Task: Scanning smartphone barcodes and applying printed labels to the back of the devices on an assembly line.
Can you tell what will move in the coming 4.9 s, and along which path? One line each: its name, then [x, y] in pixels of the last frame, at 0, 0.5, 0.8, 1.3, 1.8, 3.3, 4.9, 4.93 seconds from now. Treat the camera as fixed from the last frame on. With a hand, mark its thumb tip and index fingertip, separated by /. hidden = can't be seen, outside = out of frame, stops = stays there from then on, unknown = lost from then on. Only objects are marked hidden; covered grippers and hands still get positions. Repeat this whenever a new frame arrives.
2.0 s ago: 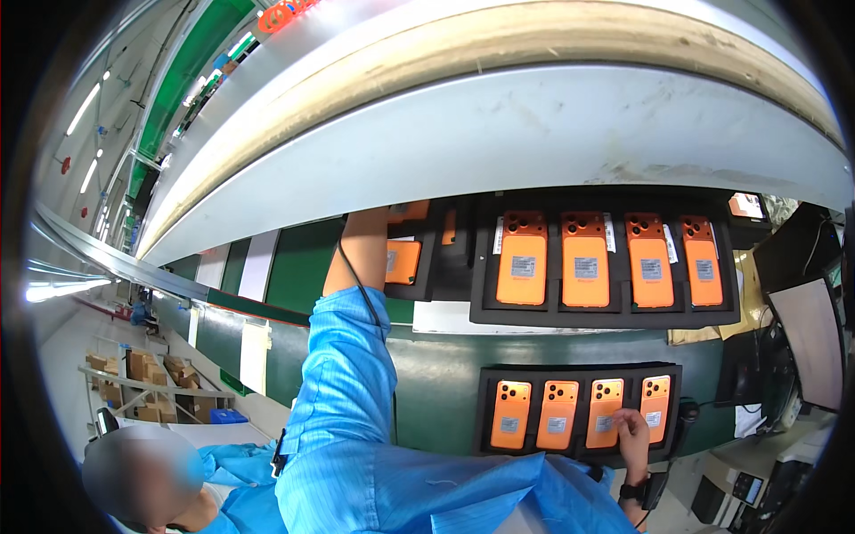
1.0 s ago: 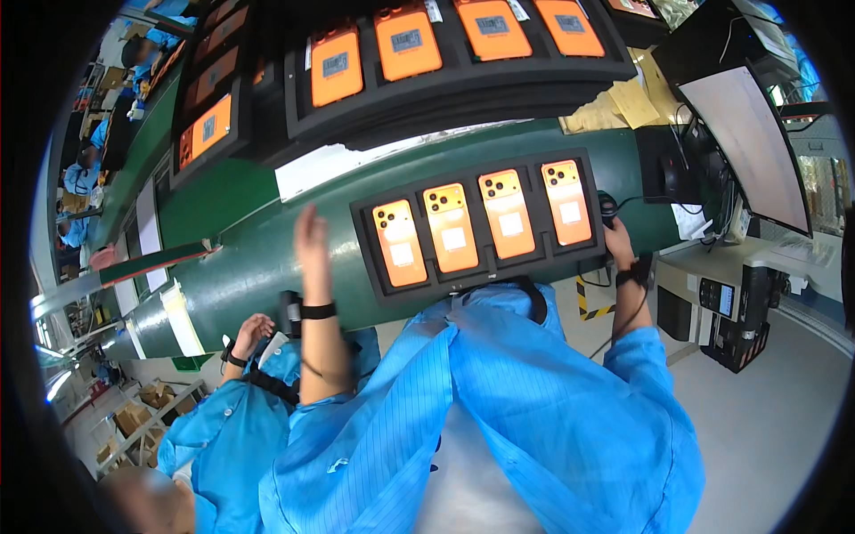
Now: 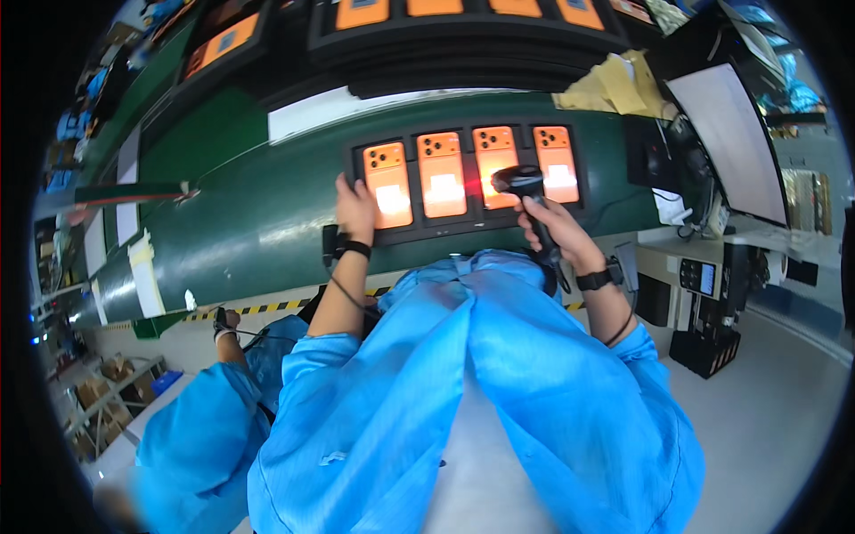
black handheld barcode scanner: [529, 195] [529, 200] [480, 205] [462, 206] [412, 204] [644, 219] [635, 179] [635, 179]
black foam phone tray: [470, 174] [473, 175] [473, 173] [477, 173] [478, 168] [485, 171] [517, 168] [515, 168]
left hand: [358, 181]/[342, 173] [365, 181]/[346, 171] [369, 181]/[350, 169] [372, 180]/[354, 168] [373, 179]/[354, 167] [378, 183]/[366, 169] [407, 177]/[385, 165] [407, 177]/[385, 165]
right hand: [527, 200]/[521, 210] [534, 201]/[526, 210] [492, 205]/[483, 216] [473, 201]/[467, 215] [428, 195]/[421, 215] [628, 227]/[646, 222] [630, 196]/[629, 188] [633, 200]/[632, 193]

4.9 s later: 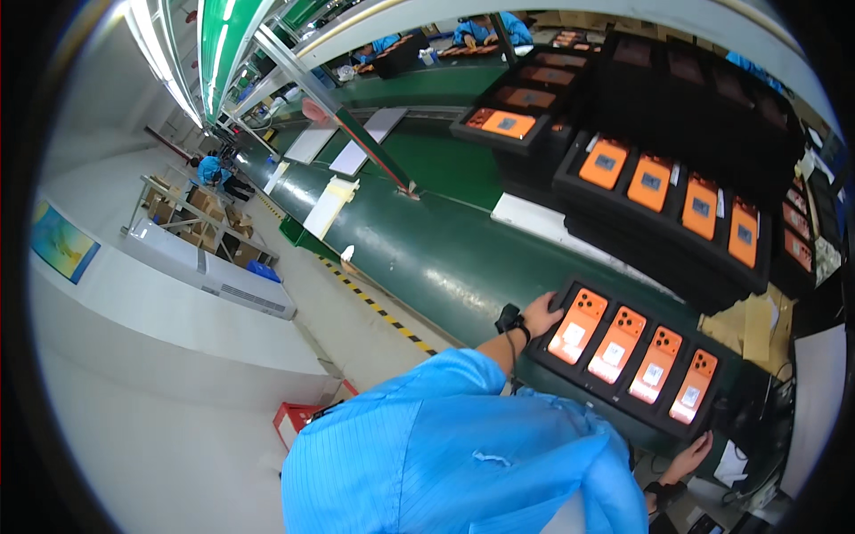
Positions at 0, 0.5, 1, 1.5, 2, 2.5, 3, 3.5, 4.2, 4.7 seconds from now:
black foam phone tray: [637, 356] [602, 323] [604, 323] [613, 334] [609, 331] [607, 326] stops
left hand: [562, 312]/[554, 292] [539, 289]/[532, 274] [541, 289]/[537, 277] [548, 298]/[546, 292] [546, 296]/[538, 286] [544, 292]/[535, 284] stops
right hand: [705, 437]/[710, 432] outside outside outside outside outside outside outside outside outside

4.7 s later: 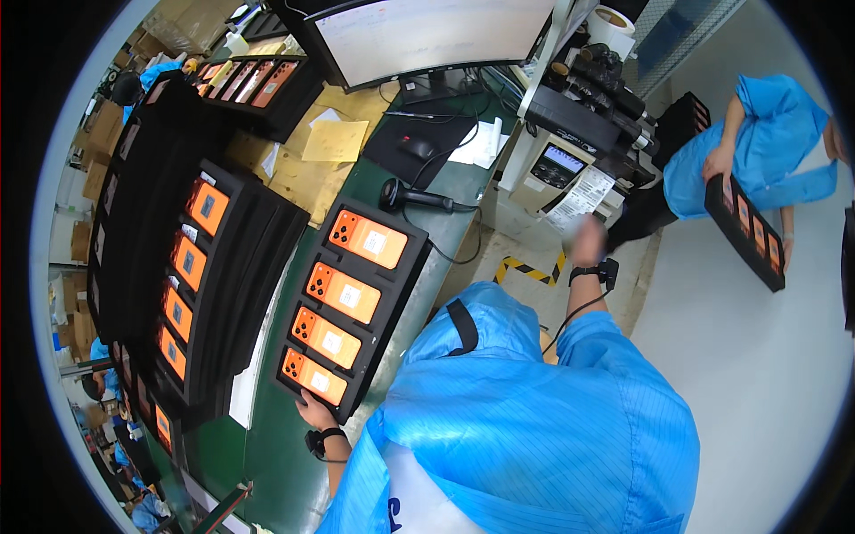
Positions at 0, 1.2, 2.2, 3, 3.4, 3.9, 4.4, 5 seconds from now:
orange smartphone: [367, 239] [367, 239] [367, 239] [367, 239] [365, 238] [366, 240] [355, 256] [361, 243]
white barcode label strip: [581, 199] [379, 344] [388, 351] [397, 338] [367, 311] [360, 290] [336, 305] [387, 288]
left hand: [301, 390]/[298, 395] [358, 357]/[352, 352] [374, 346]/[375, 352] [395, 352]/[392, 347] [411, 275]/[413, 266] [410, 257]/[411, 250] [387, 294]/[383, 292] [375, 292]/[373, 290]
right hand: [590, 215]/[583, 212] [394, 305]/[393, 297] [381, 332]/[385, 329] [395, 212]/[395, 218] [399, 213]/[395, 213] [399, 204]/[395, 205] [397, 214]/[396, 210] [386, 265]/[386, 263]

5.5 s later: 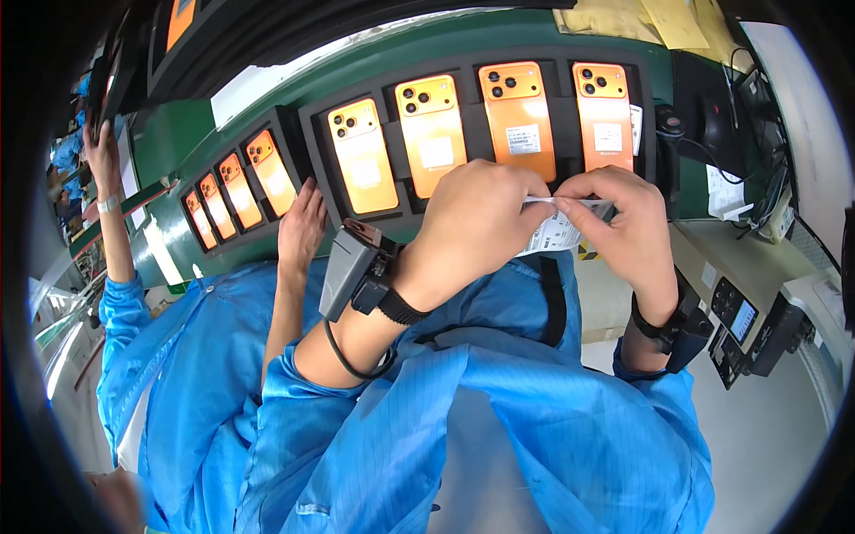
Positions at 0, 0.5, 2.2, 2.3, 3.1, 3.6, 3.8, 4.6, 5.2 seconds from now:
white barcode label strip: [552, 227] [501, 222] [520, 228] [525, 229] [486, 254] [458, 242] [443, 223] [408, 210] [449, 185]
white barcode label: hidden [627, 187] [550, 98] stops
white barcode label: hidden hidden hidden hidden hidden [519, 225] [522, 203] [459, 114] [461, 105]
left hand: [546, 209]/[536, 200] [505, 181]/[505, 170] [524, 178]/[529, 129] [524, 183]/[527, 134] [486, 218]/[477, 203] [466, 205]/[458, 194] [438, 181]/[428, 175] [419, 195]/[418, 190] [418, 163]/[409, 147]
right hand: [565, 202]/[568, 192] [648, 157]/[644, 148] [545, 187]/[542, 169] [548, 182]/[547, 169] [496, 215]/[500, 202] [510, 190]/[506, 183] [546, 178]/[541, 175] [480, 120]/[477, 115] [478, 175]/[479, 169]

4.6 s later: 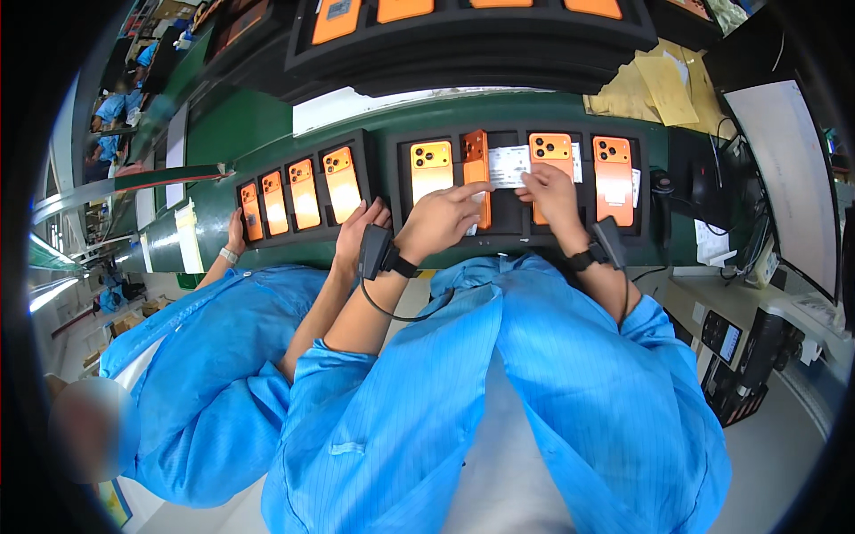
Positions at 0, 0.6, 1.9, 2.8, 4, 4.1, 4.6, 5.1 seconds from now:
black foam phone tray: [522, 182] [522, 182] [522, 182] [526, 162] outside stops
orange smartphone: [613, 180] [613, 180] [613, 180] [658, 166] outside stops
orange smartphone: [552, 172] [552, 172] [552, 172] [572, 158] outside stops
orange smartphone: [477, 176] [488, 170] [488, 170] [477, 159] outside stops
orange smartphone: [432, 178] [432, 178] [408, 176] [396, 165] [326, 10] stops
white barcode label strip: [470, 227] [502, 214] [436, 161] [364, 140] hidden hidden hidden outside
white barcode label: [636, 187] [636, 187] [636, 187] [686, 176] outside outside hidden hidden
white barcode label: [577, 162] [577, 162] [577, 162] [605, 136] outside stops
white barcode label: [509, 167] [513, 160] [513, 160] [514, 129] outside stops
black foam tray with four orange phones: [293, 196] [293, 196] [293, 196] [293, 196] [293, 196] [293, 196] [293, 202] [383, 192]
left hand: [476, 220]/[475, 217] [480, 195]/[475, 182] [431, 194]/[416, 178] [354, 208]/[343, 182] [273, 256]/[262, 254] [260, 256]/[248, 256] [253, 233]/[258, 232] [310, 249]/[309, 232]
right hand: [524, 174]/[521, 171] [521, 212]/[521, 209] [469, 192]/[471, 205] [694, 222]/[701, 213] [406, 230]/[412, 205] [391, 226]/[403, 202] [360, 201]/[377, 198] [532, 209]/[549, 186]

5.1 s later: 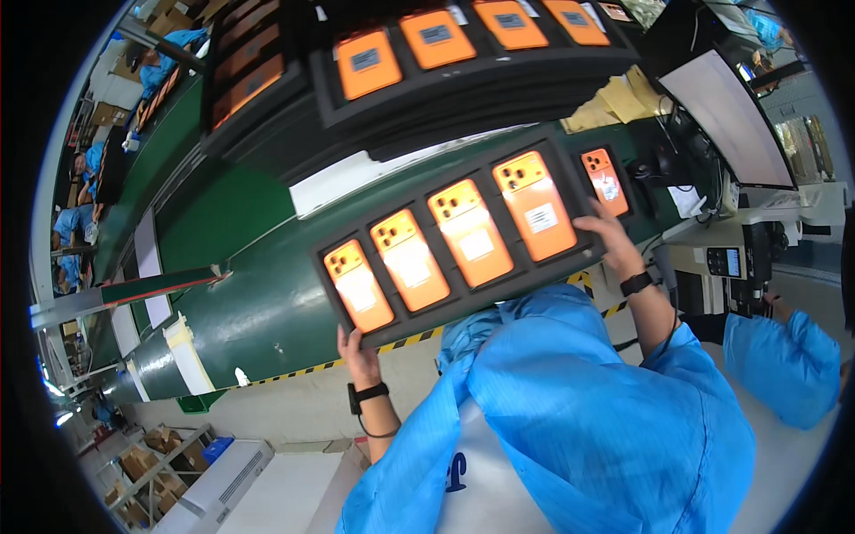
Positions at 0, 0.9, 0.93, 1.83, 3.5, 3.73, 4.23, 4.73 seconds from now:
black handheld barcode scanner: [641, 176] [652, 188] [651, 189] [650, 215] [559, 241] [513, 251] [509, 266] [666, 204]
black foam tray with four orange phones: [440, 247] [533, 204] [533, 204] [533, 204] [539, 195] [536, 197] stops
left hand: [358, 330]/[348, 314] [508, 326]/[504, 318] [506, 324]/[503, 317] [515, 300]/[517, 288] [397, 178]/[420, 175] [396, 184]/[415, 180] [394, 195]/[410, 190] [399, 206]/[411, 200]
right hand: [578, 222]/[574, 201] [646, 205]/[645, 194] [644, 206]/[642, 195] [664, 213]/[641, 215] [576, 232]/[546, 240] [530, 240]/[504, 258] [516, 253]/[498, 272] [668, 215]/[658, 202]

